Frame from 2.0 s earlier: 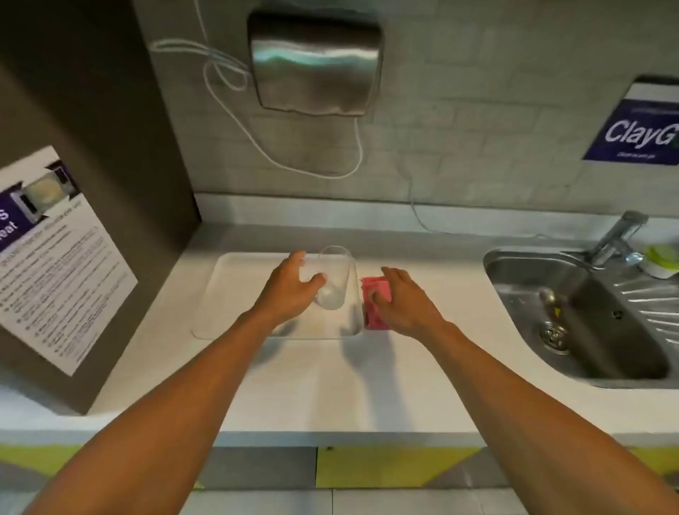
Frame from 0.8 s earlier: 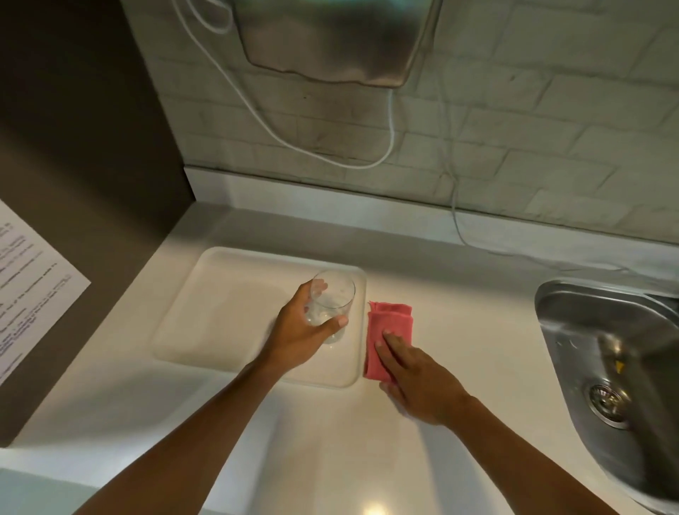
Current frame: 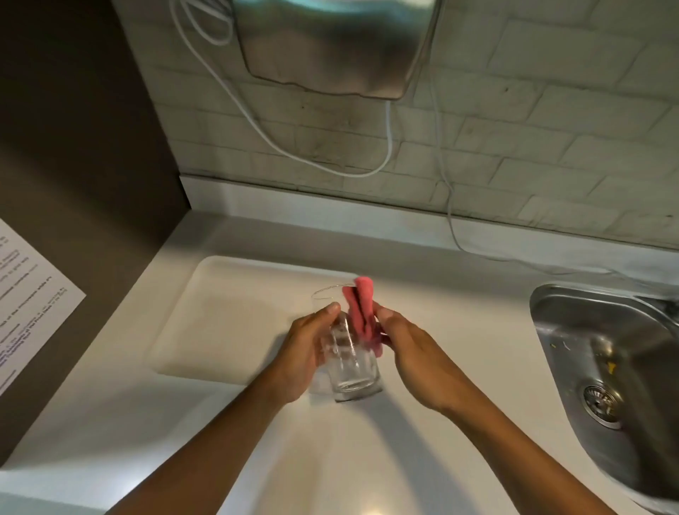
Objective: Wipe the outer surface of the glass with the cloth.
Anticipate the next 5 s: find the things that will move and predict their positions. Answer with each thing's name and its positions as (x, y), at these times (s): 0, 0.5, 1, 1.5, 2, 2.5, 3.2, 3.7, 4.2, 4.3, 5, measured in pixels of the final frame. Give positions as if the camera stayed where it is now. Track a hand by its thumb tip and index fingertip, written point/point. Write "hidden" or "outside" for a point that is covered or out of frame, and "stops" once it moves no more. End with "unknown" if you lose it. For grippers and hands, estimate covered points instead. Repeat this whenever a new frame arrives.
clear drinking glass: (347, 343) (354, 352) (349, 346) (341, 330) (332, 335) (329, 366) (323, 351) (330, 344) (320, 333) (326, 342) (323, 344)
pink cloth: (364, 313) (361, 308) (361, 302) (352, 282) (332, 319) (339, 320) (323, 324) (340, 301) (336, 347) (337, 349) (329, 362)
left hand: (339, 305)/(359, 323) (336, 301)/(370, 311) (333, 302)/(368, 305) (332, 285)/(366, 290) (321, 290)/(353, 300) (316, 322)/(349, 324) (311, 308)/(342, 308) (310, 303)/(341, 303) (295, 296)/(342, 313) (305, 305)/(350, 323) (299, 306)/(344, 327)
right hand: (383, 309)/(350, 315) (371, 319)/(353, 282) (355, 319)/(370, 270) (346, 297)/(364, 252) (324, 343)/(337, 286) (332, 339)/(345, 290) (319, 337)/(330, 286) (339, 309)/(353, 270) (329, 359)/(340, 310) (334, 361)/(337, 315) (330, 389)/(317, 343)

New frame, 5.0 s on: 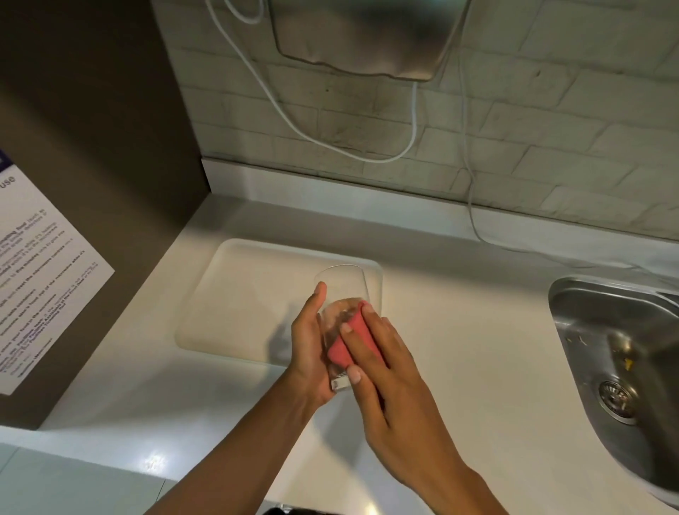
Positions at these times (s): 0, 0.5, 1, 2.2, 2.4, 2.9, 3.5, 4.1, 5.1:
clear drinking glass: (345, 324) (348, 329) (341, 328) (348, 344) (345, 345) (350, 357) (352, 360) (338, 342) (336, 341)
pink cloth: (353, 340) (355, 317) (351, 310) (365, 307) (348, 314) (357, 312) (362, 306) (345, 340) (339, 354)
left hand: (324, 286)/(366, 308) (333, 289)/(371, 307) (322, 288)/(362, 296) (322, 291)/(361, 304) (328, 292)/(360, 297) (333, 307)/(366, 302) (325, 305)/(365, 311) (313, 294)/(353, 312) (310, 291)/(349, 314)
right hand: (355, 364)/(344, 320) (362, 335)/(352, 294) (357, 329)/(349, 287) (359, 323)/(365, 277) (348, 336)/(340, 290) (357, 332)/(350, 286) (360, 323)/(363, 278) (344, 357)/(336, 312) (338, 380)/(324, 330)

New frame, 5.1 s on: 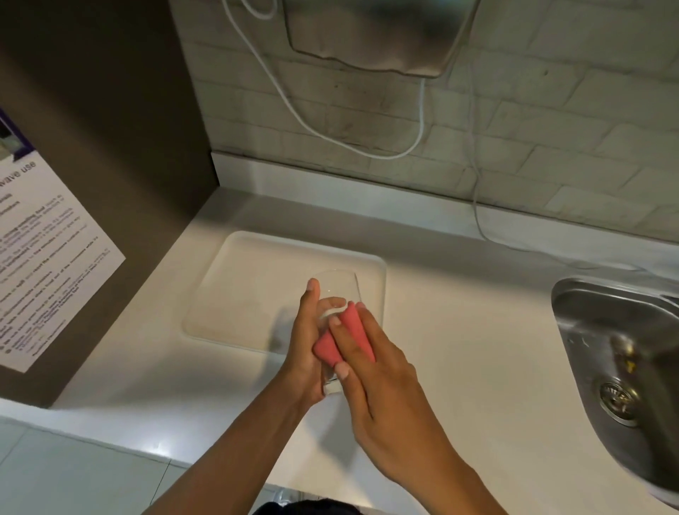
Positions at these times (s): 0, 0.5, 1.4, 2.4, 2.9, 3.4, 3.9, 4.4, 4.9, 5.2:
clear drinking glass: (339, 330) (336, 321) (347, 345) (352, 345) (365, 343) (351, 331) (336, 332) (345, 337) (330, 328) (335, 338)
pink cloth: (343, 339) (348, 344) (357, 329) (364, 323) (375, 301) (378, 338) (351, 336) (370, 336) (341, 351) (346, 347)
left hand: (316, 280)/(353, 305) (308, 275)/(346, 298) (324, 294)/(366, 308) (333, 292)/(373, 304) (348, 289)/(383, 301) (326, 277)/(362, 298) (306, 284)/(352, 298) (311, 286)/(351, 303) (299, 284)/(341, 303) (305, 290)/(344, 309)
right hand: (341, 364)/(329, 315) (349, 365)/(333, 322) (366, 347)/(349, 306) (365, 340)/(351, 299) (377, 316)/(371, 272) (379, 327)/(371, 283) (354, 352)/(347, 305) (370, 323)/(371, 282) (351, 360)/(341, 314) (354, 363)/(348, 318)

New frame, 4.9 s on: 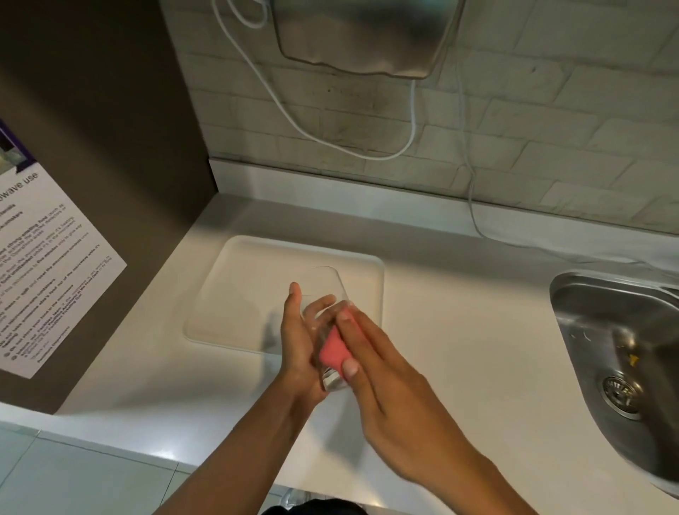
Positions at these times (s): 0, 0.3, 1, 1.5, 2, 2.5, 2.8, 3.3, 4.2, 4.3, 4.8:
clear drinking glass: (328, 327) (333, 336) (339, 327) (347, 331) (332, 319) (331, 324) (347, 338) (341, 329) (353, 352) (344, 346) (346, 344)
pink cloth: (336, 347) (341, 344) (346, 332) (361, 333) (339, 339) (338, 341) (351, 287) (345, 315) (355, 287) (352, 288) (354, 305)
left hand: (296, 284)/(338, 302) (302, 290)/(342, 308) (320, 276)/(340, 299) (315, 281)/(359, 306) (296, 276)/(344, 297) (299, 279)/(345, 301) (314, 290)/(362, 295) (317, 278)/(357, 283) (320, 296)/(367, 303) (313, 289)/(362, 295) (321, 295)/(362, 297)
right hand: (346, 356)/(336, 311) (349, 358)/(343, 315) (352, 342)/(352, 295) (364, 333)/(363, 288) (337, 359)/(326, 308) (340, 359)/(328, 311) (352, 305)/(350, 255) (340, 337)/(334, 284) (360, 297)/(362, 251) (356, 306)/(354, 257) (357, 323)/(352, 274)

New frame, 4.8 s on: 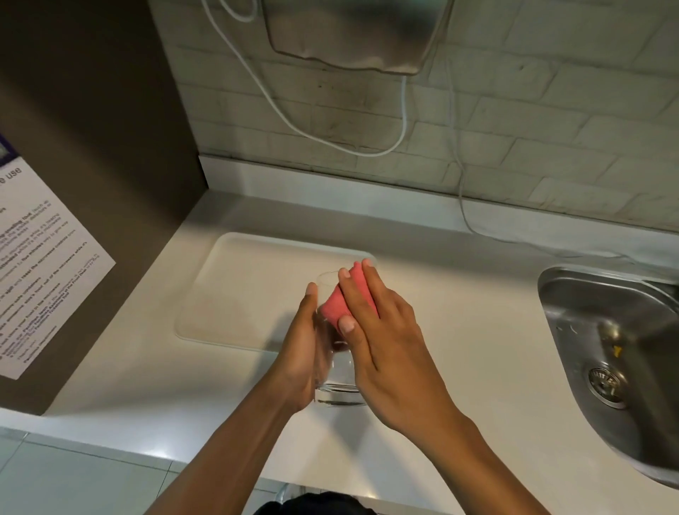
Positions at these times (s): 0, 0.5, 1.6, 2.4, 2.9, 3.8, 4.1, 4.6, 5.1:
clear drinking glass: (339, 339) (345, 339) (356, 346) (353, 340) (340, 326) (332, 329) (343, 327) (335, 323) (349, 343)
pink cloth: (347, 299) (358, 294) (353, 287) (357, 291) (350, 324) (366, 369) (365, 343) (353, 326) (358, 294)
left hand: (314, 291)/(355, 292) (322, 284)/(358, 306) (336, 296)/(369, 300) (327, 291)/(365, 301) (316, 279)/(353, 295) (301, 287)/(344, 299) (334, 278)/(342, 301) (315, 282)/(335, 299) (330, 293)/(355, 305)
right hand: (350, 317)/(344, 269) (365, 292)/(368, 252) (362, 292)/(366, 253) (363, 301)/(362, 260) (359, 337)/(352, 291) (367, 343)/(361, 300) (371, 334)/(370, 292) (360, 331)/(357, 291) (367, 297)/(369, 261)

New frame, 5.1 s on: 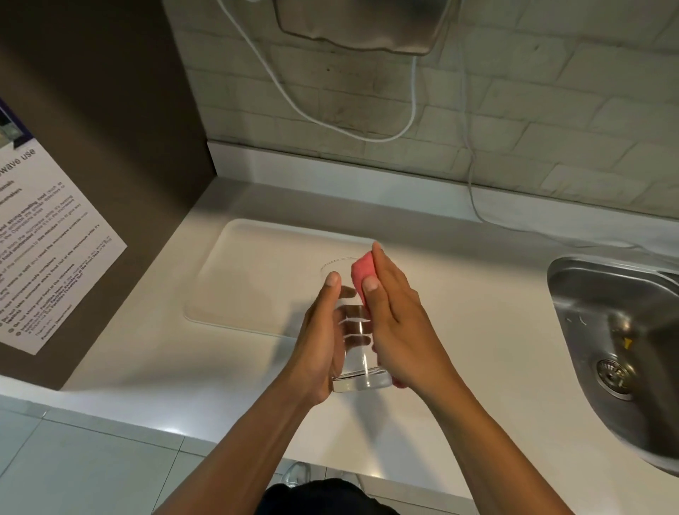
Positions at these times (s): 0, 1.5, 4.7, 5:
clear drinking glass: (354, 325) (339, 304) hidden (340, 279)
pink cloth: (364, 276) (354, 303) (367, 306) (388, 343)
left hand: (335, 275)/(361, 289) (318, 259)/(357, 288) unknown
right hand: (372, 278)/(375, 243) (365, 300)/(346, 270) (370, 287)/(348, 274) (410, 288)/(365, 294)

